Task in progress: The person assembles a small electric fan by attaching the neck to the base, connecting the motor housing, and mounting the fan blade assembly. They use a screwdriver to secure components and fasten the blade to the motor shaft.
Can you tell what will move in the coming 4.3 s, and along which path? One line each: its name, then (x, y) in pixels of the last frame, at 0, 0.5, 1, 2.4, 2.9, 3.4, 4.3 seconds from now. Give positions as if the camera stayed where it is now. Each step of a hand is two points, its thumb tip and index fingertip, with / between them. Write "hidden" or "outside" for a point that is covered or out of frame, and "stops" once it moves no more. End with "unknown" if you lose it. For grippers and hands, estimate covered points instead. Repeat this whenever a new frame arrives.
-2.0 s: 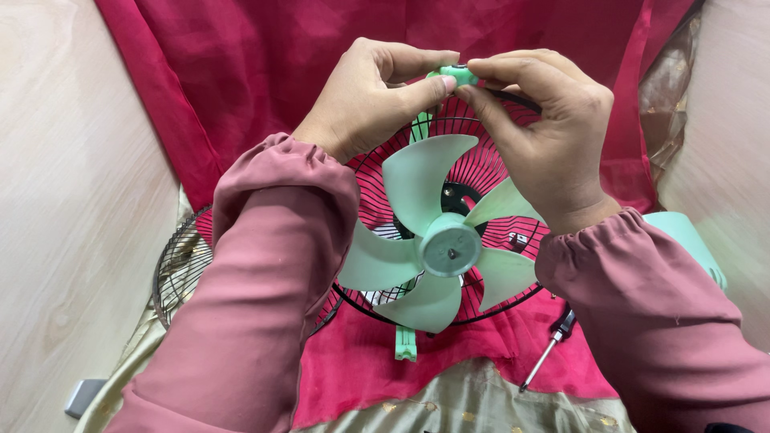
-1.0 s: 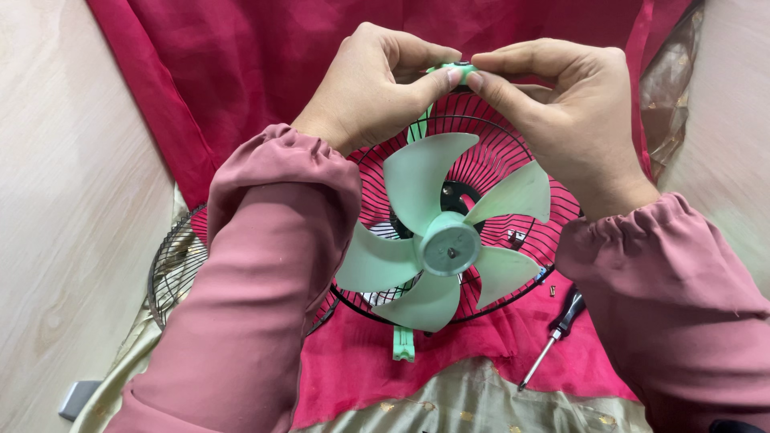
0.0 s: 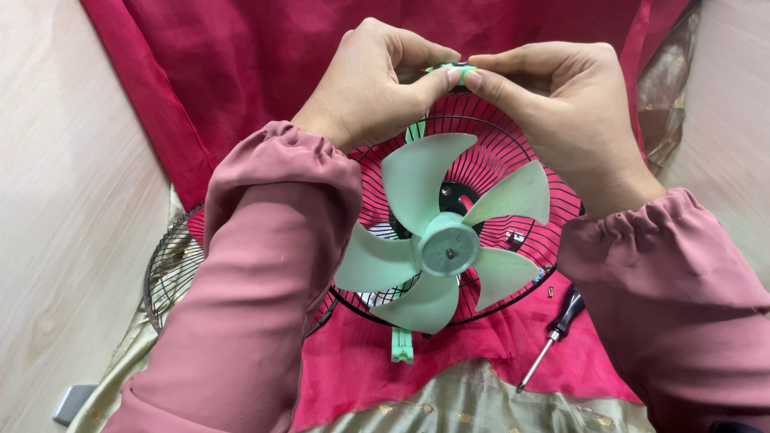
right hand: (475, 80)/(471, 61) (529, 71)/(533, 54) (608, 218)/(601, 209) (560, 258)/(572, 251) (577, 87)/(571, 66) (481, 85)/(474, 65) (478, 88)/(472, 60)

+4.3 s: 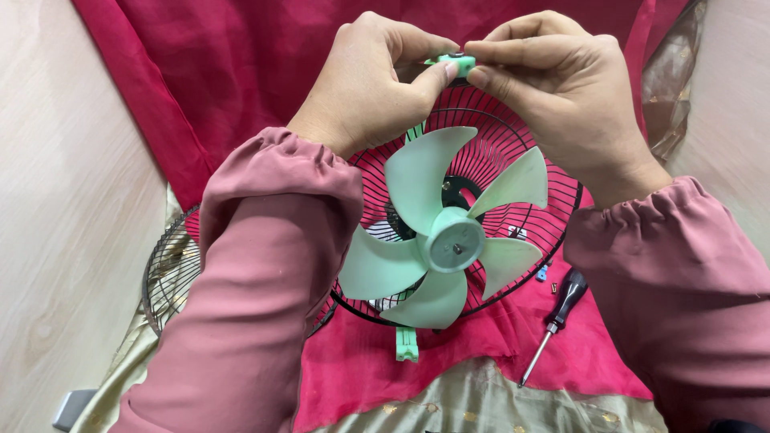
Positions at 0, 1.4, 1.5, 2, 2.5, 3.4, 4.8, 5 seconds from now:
left hand: (453, 67)/(455, 51) (443, 74)/(453, 52) (443, 72)/(454, 48) (440, 82)/(454, 42) (445, 82)/(454, 41) (445, 74)/(452, 46) stops
right hand: (475, 76)/(469, 48) (470, 75)/(466, 49) (469, 75)/(468, 48) (467, 81)/(470, 51) (464, 84)/(470, 56) (467, 81)/(465, 56) (503, 68)/(519, 19) (487, 73)/(493, 50)

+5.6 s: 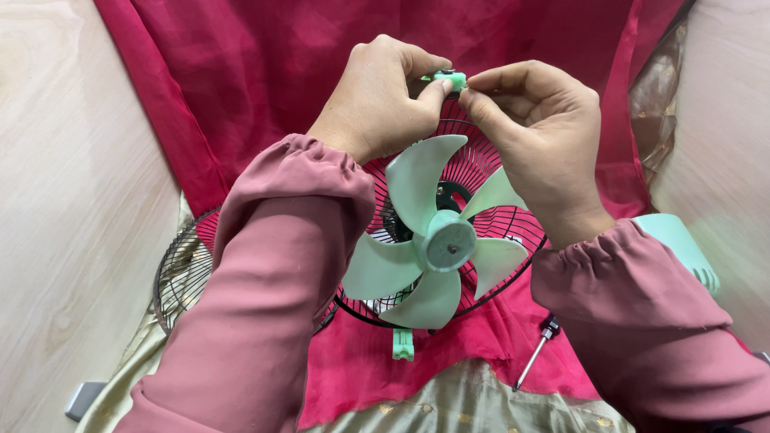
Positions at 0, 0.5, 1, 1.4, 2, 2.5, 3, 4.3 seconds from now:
right hand: (471, 97)/(473, 83) (469, 92)/(473, 82) (464, 86)/(467, 75) (466, 83)/(463, 73) (464, 87)/(464, 67) (469, 93)/(464, 80) (465, 91)/(472, 80) (466, 82)/(476, 75)

